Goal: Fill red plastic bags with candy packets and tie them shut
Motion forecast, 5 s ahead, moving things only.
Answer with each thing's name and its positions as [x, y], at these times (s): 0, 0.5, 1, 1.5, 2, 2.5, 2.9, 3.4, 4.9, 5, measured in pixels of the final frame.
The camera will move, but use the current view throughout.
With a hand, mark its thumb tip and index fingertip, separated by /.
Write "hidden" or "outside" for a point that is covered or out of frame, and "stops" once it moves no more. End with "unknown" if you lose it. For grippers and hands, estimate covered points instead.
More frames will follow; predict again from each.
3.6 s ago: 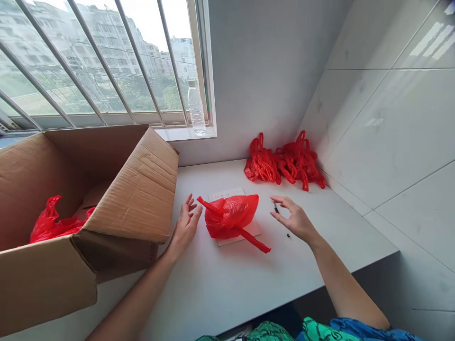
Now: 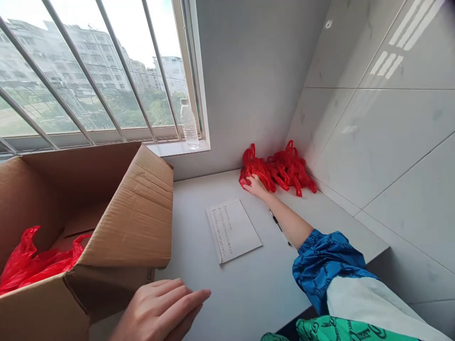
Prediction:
red plastic bag: [249, 176] [235, 191] [234, 226] [234, 218] [240, 216] [242, 213] [252, 215] [249, 218] [242, 225] [243, 224]
left hand: [190, 309]/[210, 301] [210, 273]/[223, 270] [227, 219]/[230, 215] [209, 215]/[211, 216] [220, 212]/[219, 214] [207, 207]/[210, 202] [220, 226]/[226, 235] [231, 239]/[236, 238] [229, 245]/[228, 229] [225, 238]/[228, 233]
right hand: [244, 185]/[245, 180] [244, 180]/[246, 180] [240, 215]/[239, 213] [254, 207]/[253, 209] [251, 205]/[250, 207] [264, 195]/[262, 195] [270, 210]/[268, 205] [250, 244]/[248, 221] unknown

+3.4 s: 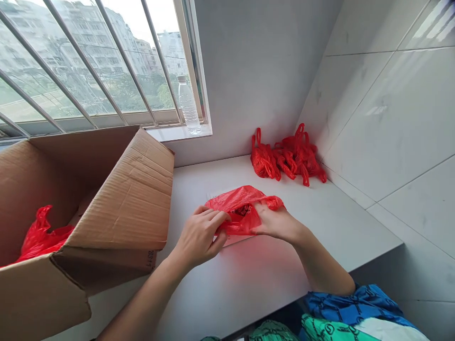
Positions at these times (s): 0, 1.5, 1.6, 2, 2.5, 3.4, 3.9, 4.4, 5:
left hand: [224, 228]/[230, 226] [224, 231]/[224, 216] [221, 225]/[224, 220] [222, 221]/[219, 227] [231, 218]/[227, 224] [226, 234]/[223, 227] [224, 223]/[219, 226] [223, 216]/[222, 219] [220, 217]/[225, 212]

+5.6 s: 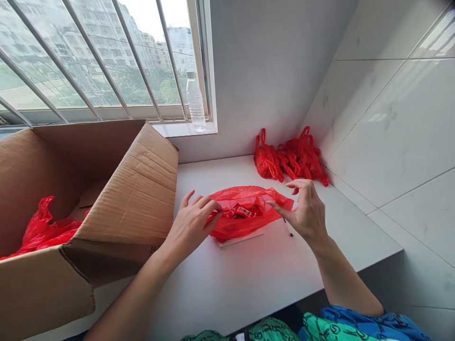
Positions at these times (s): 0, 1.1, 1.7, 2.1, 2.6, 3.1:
red plastic bag: [243, 212] [237, 211] [234, 216] [231, 218] [233, 223] [234, 227]
left hand: [221, 214]/[220, 217] [239, 195]/[223, 161] [228, 183]/[238, 181] [213, 179]/[215, 176] [213, 208]/[212, 198] [232, 224]/[230, 208]
right hand: [276, 200]/[288, 188] [235, 176]/[221, 170] [237, 187]/[240, 185] [262, 213]/[274, 224] [263, 226]/[261, 200] [231, 233]/[232, 203]

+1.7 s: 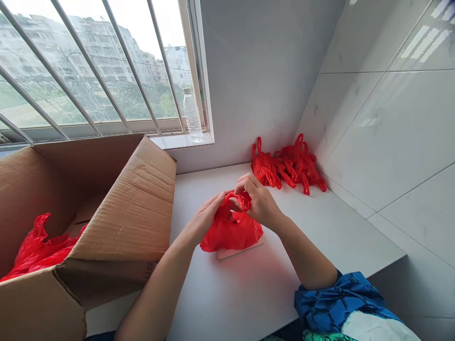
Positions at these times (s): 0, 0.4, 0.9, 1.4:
red plastic bag: [232, 227] [229, 229] [233, 234] [233, 238]
left hand: [225, 194]/[236, 191] [210, 190]/[213, 186] [212, 218]/[211, 208] [231, 235]/[229, 218]
right hand: [234, 198]/[237, 196] [260, 223]/[272, 234] [263, 236]/[260, 209] [231, 244]/[231, 213]

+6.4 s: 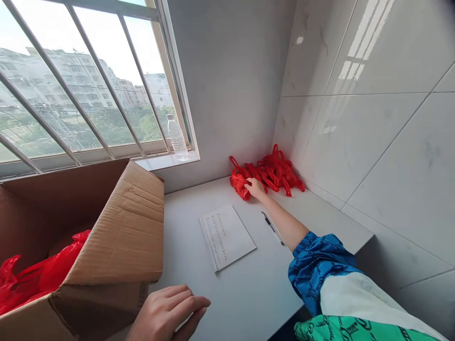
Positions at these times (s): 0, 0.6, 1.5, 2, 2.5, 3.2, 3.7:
red plastic bag: [240, 184] [230, 230] [228, 231] [227, 232] [223, 238] [222, 228] [218, 239]
left hand: [198, 301]/[208, 305] [223, 239]/[228, 234] unknown
right hand: [246, 185]/[244, 184] [236, 219]/[231, 214] unknown

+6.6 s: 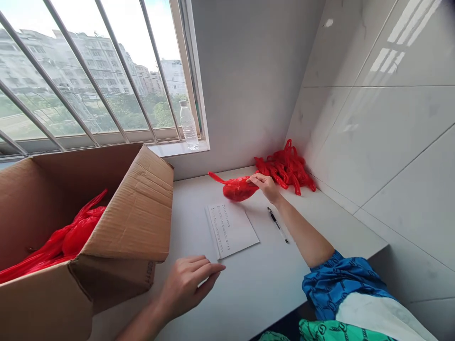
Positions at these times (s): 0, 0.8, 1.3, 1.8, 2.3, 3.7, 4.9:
red plastic bag: [240, 189] [240, 221] [238, 222] [235, 222] [231, 217] [234, 220] [250, 214]
left hand: [215, 270]/[225, 271] [234, 229]/[232, 215] [233, 227]/[234, 213] [230, 224]/[232, 216] [211, 213]/[213, 216] [214, 217]/[225, 211] [225, 223]/[232, 218]
right hand: [251, 178]/[247, 183] [244, 215]/[246, 219] [233, 225]/[233, 210] [238, 223]/[237, 217] [255, 206]/[249, 205] [246, 213]/[248, 211] [277, 206]/[283, 192]

